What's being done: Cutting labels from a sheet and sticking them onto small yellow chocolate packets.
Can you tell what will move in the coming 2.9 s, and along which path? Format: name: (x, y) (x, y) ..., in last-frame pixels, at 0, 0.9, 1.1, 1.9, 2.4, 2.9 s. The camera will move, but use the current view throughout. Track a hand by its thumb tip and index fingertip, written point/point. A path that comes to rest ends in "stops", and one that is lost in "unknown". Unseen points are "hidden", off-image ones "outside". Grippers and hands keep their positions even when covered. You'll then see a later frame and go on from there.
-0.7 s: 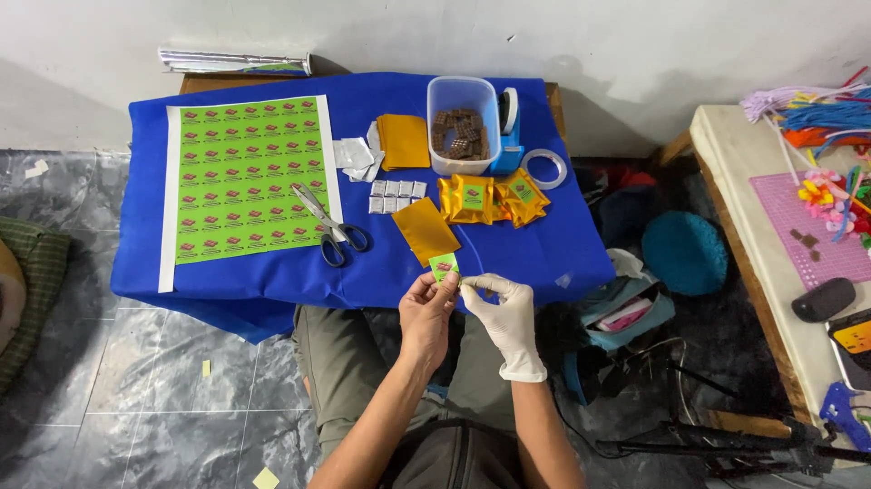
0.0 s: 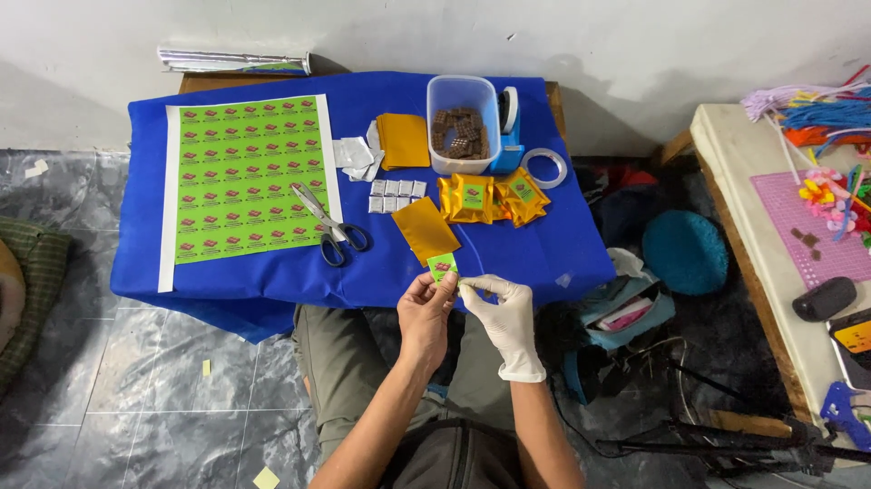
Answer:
small green sticker label: (442, 266) (452, 263) (464, 263) (470, 263) (468, 264) (459, 274)
left hand: (455, 270)/(450, 272) (451, 276)/(434, 273) (464, 280)/(462, 273) (462, 282)/(462, 271) (457, 283)/(459, 275) (439, 277)/(444, 279)
right hand: (453, 289)/(455, 280) (464, 285)/(465, 276) (461, 284)/(463, 275) (464, 281)/(463, 276) (463, 282)/(463, 277) (483, 279)/(479, 279)

